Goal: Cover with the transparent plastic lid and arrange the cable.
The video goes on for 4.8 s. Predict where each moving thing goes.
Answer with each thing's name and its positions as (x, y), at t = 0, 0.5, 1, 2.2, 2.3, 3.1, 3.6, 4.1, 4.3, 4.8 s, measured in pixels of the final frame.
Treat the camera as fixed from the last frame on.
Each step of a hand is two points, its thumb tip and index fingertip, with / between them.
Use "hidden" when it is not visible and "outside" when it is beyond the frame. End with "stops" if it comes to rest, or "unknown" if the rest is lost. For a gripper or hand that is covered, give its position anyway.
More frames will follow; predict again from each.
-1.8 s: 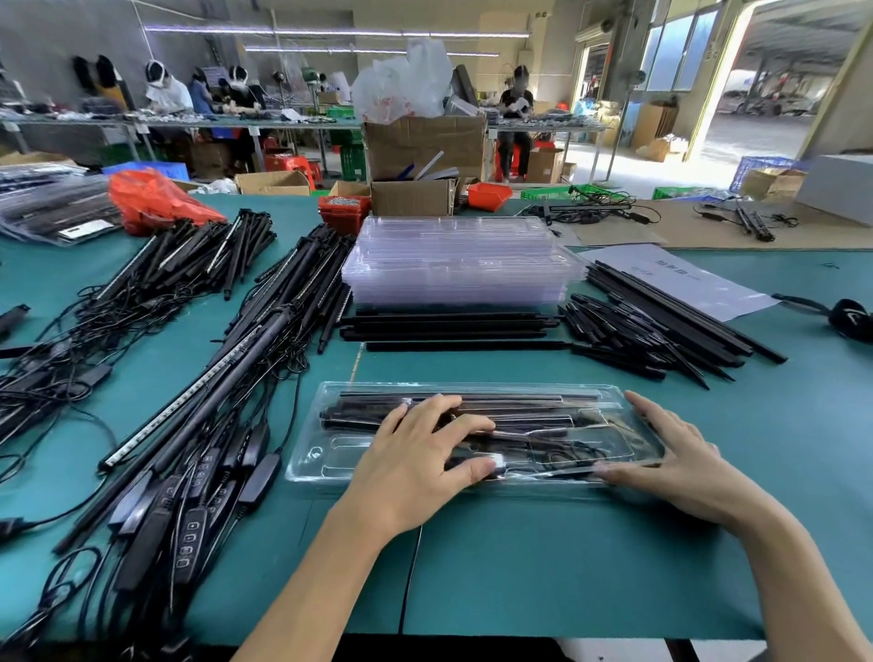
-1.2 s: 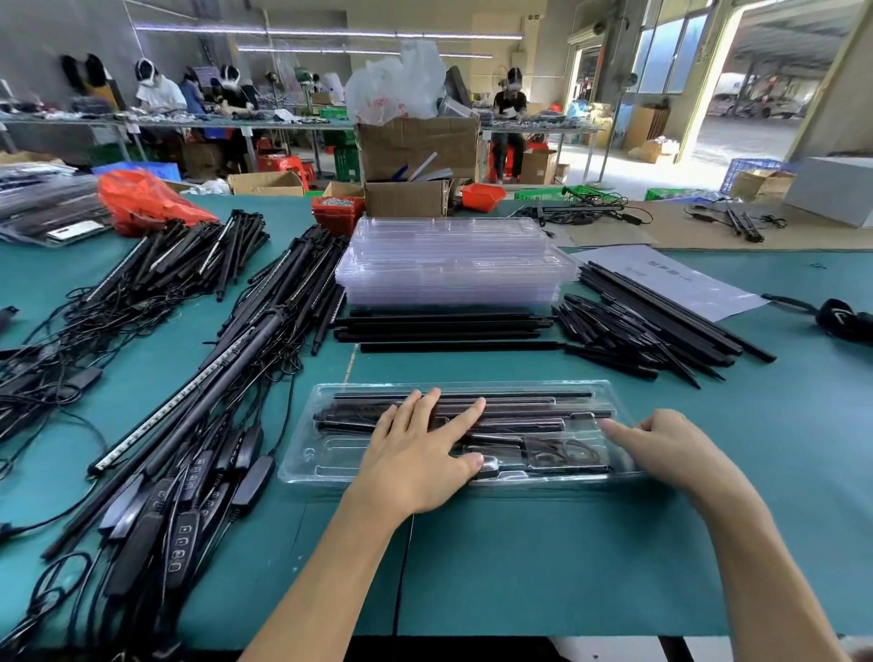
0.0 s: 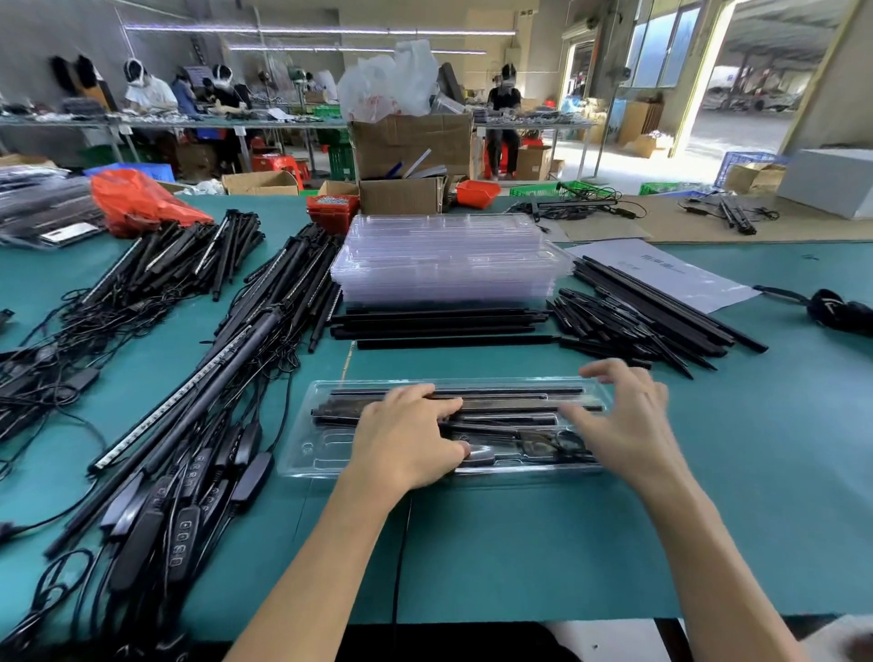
filled clear plastic package: (457, 429) (461, 428) (458, 427) (478, 426) (477, 426) (477, 424) (474, 426) (473, 426) (474, 425) (497, 400)
black USB cable: (398, 571) (398, 571) (398, 571) (398, 571) (398, 571) (398, 571) (452, 552) (419, 405) (301, 387) (268, 418)
left hand: (465, 439)/(462, 385) (444, 423)/(447, 393) (461, 429)/(446, 387) (454, 416)/(443, 375) (453, 416)/(442, 376) (484, 446)/(446, 401) (469, 495)/(448, 507) (445, 392)/(402, 417) (346, 382)/(306, 362) (258, 449)/(278, 413)
right hand: (560, 402)/(580, 371) (508, 432)/(499, 413) (484, 429)/(503, 406) (469, 435)/(505, 381) (468, 435)/(504, 380) (475, 442)/(506, 378) (469, 441)/(504, 379) (466, 440)/(501, 382) (467, 436)/(501, 379) (484, 407)/(515, 371)

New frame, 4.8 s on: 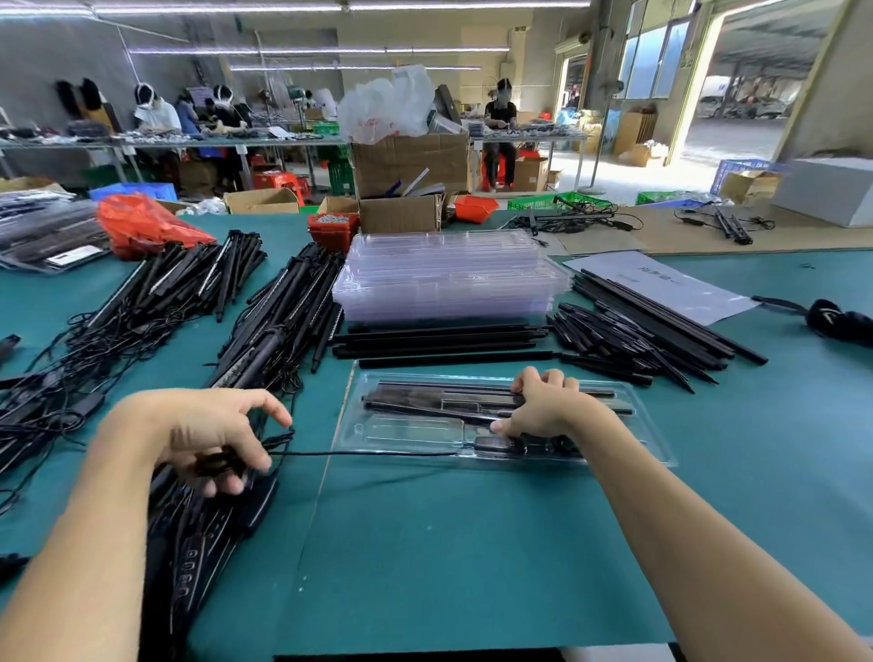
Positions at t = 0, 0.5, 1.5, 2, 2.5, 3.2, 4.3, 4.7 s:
black USB cable: (273, 444) (318, 432) (301, 408) (290, 433) (292, 425) (310, 426) (291, 426) (299, 432)
left hand: (263, 474)/(282, 437) (360, 425)/(360, 417) (415, 437)/(387, 443) (384, 483)/(373, 485) (388, 473)/(383, 455) (423, 451)/(429, 450) (396, 450)/(394, 441) (423, 470)/(432, 438)
right hand: (487, 426)/(517, 388) (489, 424)/(515, 389) (489, 420)/(514, 388) (489, 420)/(513, 388) (490, 421)/(513, 391) (489, 420)/(512, 390) (561, 379)/(572, 368) (605, 403)/(630, 393)

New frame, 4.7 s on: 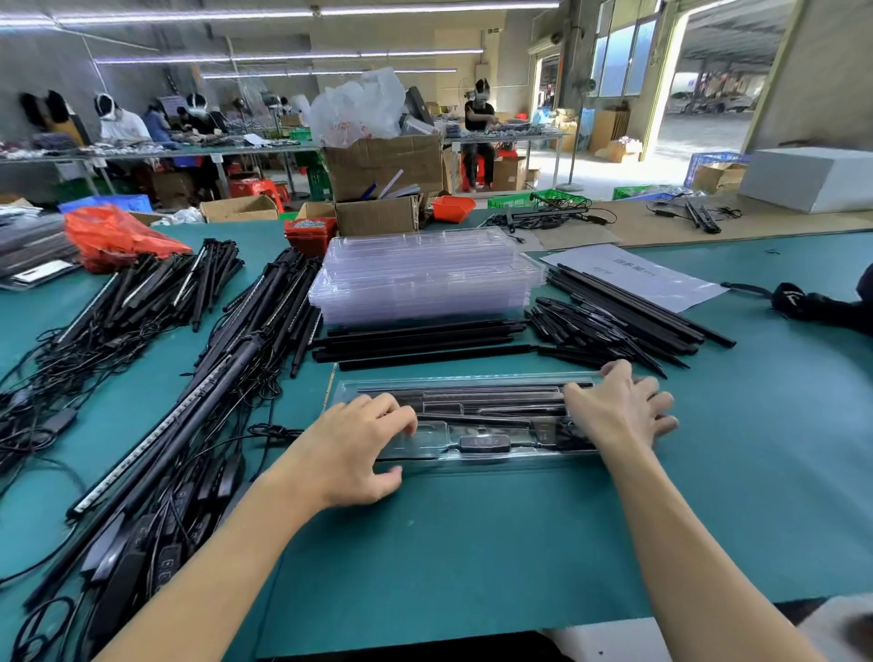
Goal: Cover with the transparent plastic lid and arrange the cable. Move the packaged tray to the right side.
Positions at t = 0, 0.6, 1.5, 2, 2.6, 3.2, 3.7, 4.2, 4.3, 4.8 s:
filled clear plastic package: (484, 416) (616, 439) (737, 422) (744, 441) (725, 407) (720, 385) (702, 379) (695, 382) stops
black USB cable: (277, 435) (371, 439) (504, 399) (502, 401) (537, 396) (590, 398) (568, 382) (549, 368) (549, 368) (572, 375)
left hand: (403, 467)/(412, 435) (367, 454)/(367, 404) (462, 456)/(502, 420) (471, 469)/(516, 443) (492, 469)/(550, 461) (536, 426)/(524, 427) (390, 399)/(387, 406) (406, 406)/(401, 414) stops
right hand: (580, 392)/(604, 381) (482, 412)/(507, 389) (649, 366)/(657, 388) (624, 389)/(689, 400) (631, 352)/(683, 372) (576, 367)/(565, 382) (648, 357)/(682, 337) (610, 394)/(593, 380) (611, 392)/(596, 384) (611, 393)/(614, 361)

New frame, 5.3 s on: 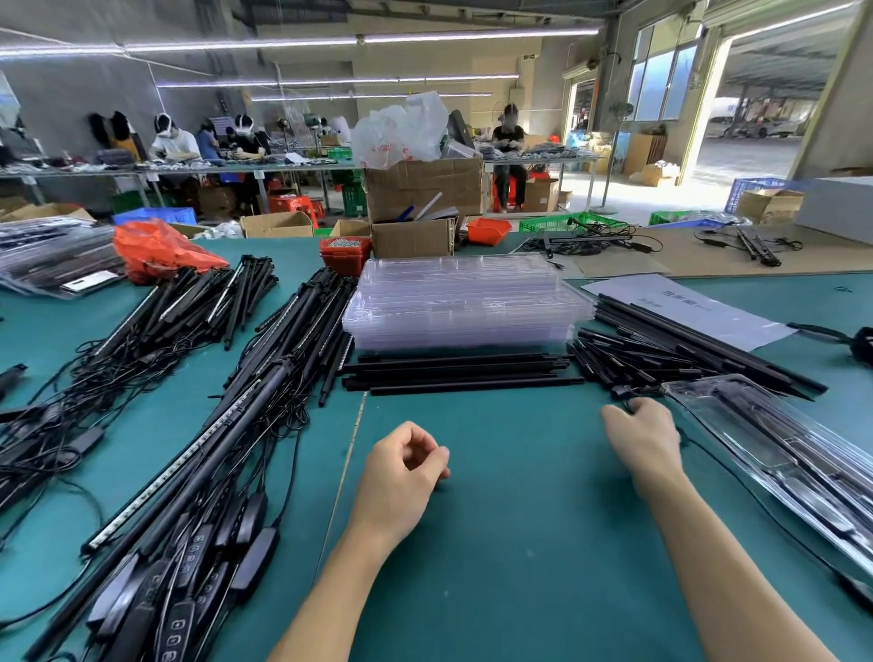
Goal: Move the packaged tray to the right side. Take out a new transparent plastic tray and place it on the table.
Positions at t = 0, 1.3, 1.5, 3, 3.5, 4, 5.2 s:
black USB cable: (675, 434) (636, 421) stops
open clear plastic tray: (468, 280) (478, 282) (477, 281) (564, 344) (534, 438) (512, 504) (462, 503)
left hand: (440, 450)/(434, 459) (377, 323)/(379, 324) (373, 318)/(379, 322) (392, 452)/(402, 463) unknown
right hand: (610, 412)/(629, 406) (532, 443)/(534, 430) (532, 443)/(533, 431) (599, 403)/(578, 396) unknown

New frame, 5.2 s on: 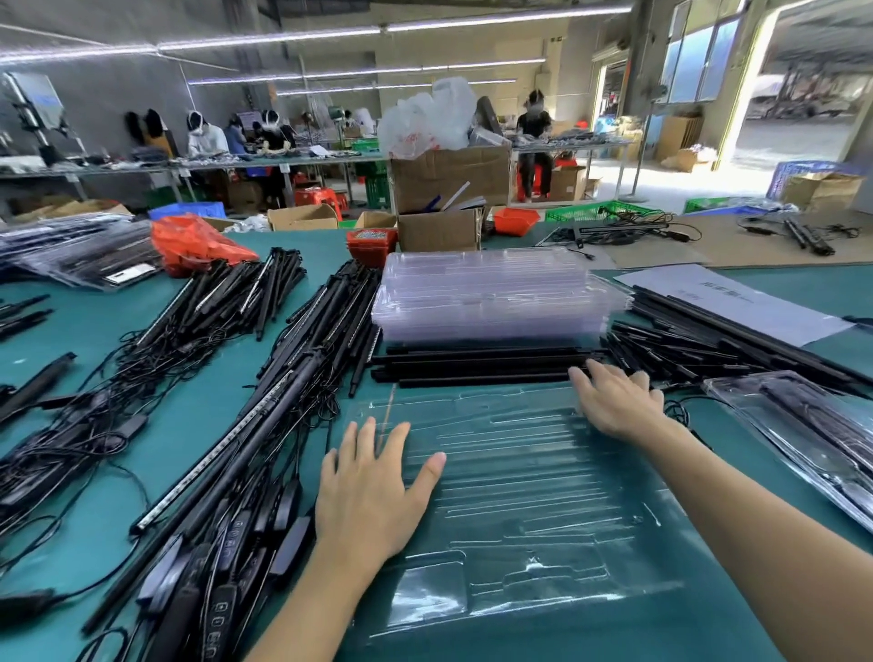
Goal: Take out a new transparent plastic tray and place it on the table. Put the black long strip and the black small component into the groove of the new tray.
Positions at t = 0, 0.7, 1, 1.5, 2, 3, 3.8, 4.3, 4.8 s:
long black rod: (488, 379) (488, 379) (488, 379) (468, 389) (468, 390) (468, 441) (520, 490) stops
left hand: (438, 454)/(404, 417) (441, 457)/(405, 416) (442, 459)/(406, 418) (443, 457)/(407, 417) (443, 460)/(408, 419) (367, 436)/(401, 419) (444, 470)/(427, 442) (442, 466)/(440, 425) (442, 465)/(441, 422)
right hand: (574, 373)/(588, 374) (579, 383)/(587, 377) (573, 386)/(585, 376) (565, 390)/(554, 360) (525, 384)/(547, 372) (570, 428)/(610, 444) (585, 477)/(613, 479) (585, 482)/(616, 479) (588, 484)/(611, 485)

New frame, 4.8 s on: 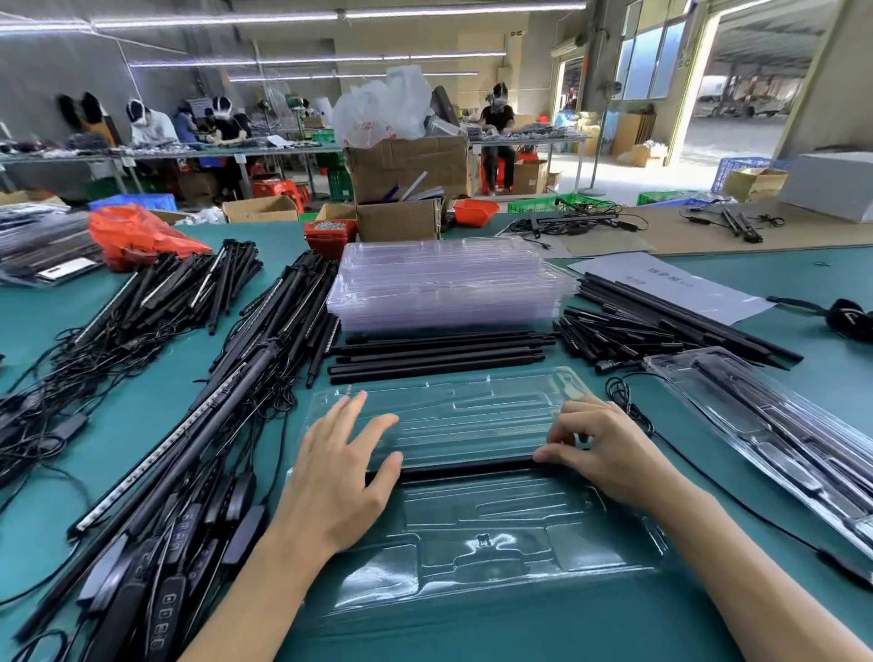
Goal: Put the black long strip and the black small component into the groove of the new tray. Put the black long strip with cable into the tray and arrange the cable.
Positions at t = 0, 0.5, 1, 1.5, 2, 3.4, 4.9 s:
short black spike: hidden hidden hidden hidden (540, 424) (535, 500) (535, 500)
black LED light strips with cable: (177, 438) (177, 438) (177, 438) (177, 438) (177, 438) (177, 438) (198, 377)
left hand: (396, 447)/(396, 406) (389, 446)/(402, 412) (394, 453)/(404, 412) (400, 458)/(404, 418) (395, 452)/(403, 414) (232, 407)/(202, 395) (240, 325)/(262, 322)
right hand: (533, 457)/(555, 456) (588, 372)/(583, 359) (607, 384)/(605, 375) (601, 373)/(604, 376) (554, 427)/(545, 423) (574, 425)/(576, 416) (587, 408)/(583, 412)

